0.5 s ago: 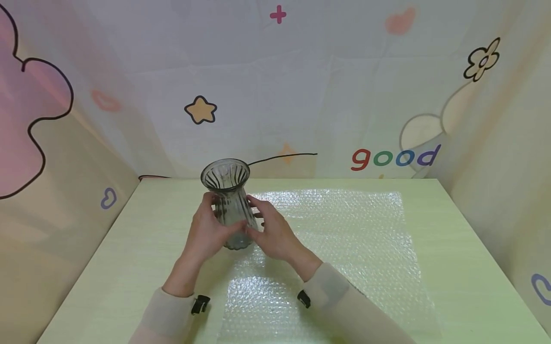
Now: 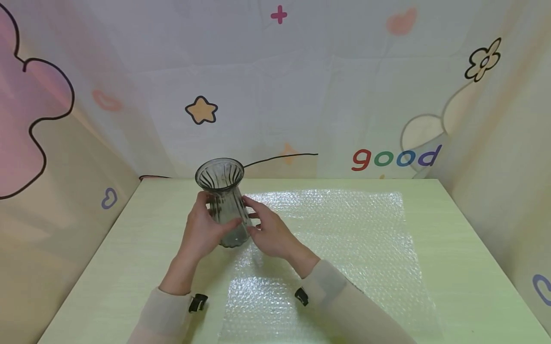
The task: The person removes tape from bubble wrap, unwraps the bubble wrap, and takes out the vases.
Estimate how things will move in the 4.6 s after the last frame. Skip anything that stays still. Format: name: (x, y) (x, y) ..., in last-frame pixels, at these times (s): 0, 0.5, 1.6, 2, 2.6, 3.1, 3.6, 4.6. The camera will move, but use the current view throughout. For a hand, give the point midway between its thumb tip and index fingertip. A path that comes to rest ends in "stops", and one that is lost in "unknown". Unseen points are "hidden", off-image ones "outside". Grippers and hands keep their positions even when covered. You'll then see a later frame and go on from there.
smoky gray ribbed glass vase: (226, 203) (221, 202) (213, 202) (210, 202) (205, 202) (203, 201) stops
left hand: (233, 203) (228, 202) (220, 201) (217, 200) (214, 200) (211, 199) (209, 198) (206, 207)
right hand: (251, 209) (253, 210) (244, 213) (241, 213) (238, 214) (235, 216) (234, 221) (239, 224)

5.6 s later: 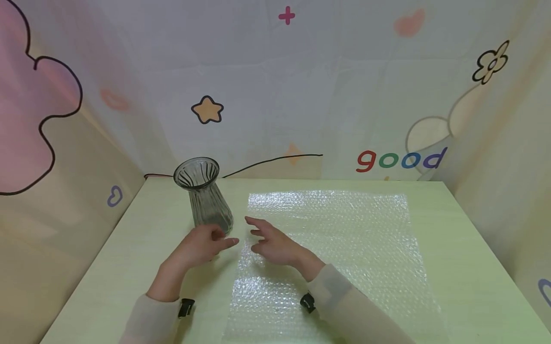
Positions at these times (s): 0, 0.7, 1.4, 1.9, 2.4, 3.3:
left hand: (238, 235) (248, 238) (253, 240) (252, 247) (250, 251) (249, 253)
right hand: (253, 227) (266, 231) (284, 231) (306, 229) (329, 228) (381, 232)

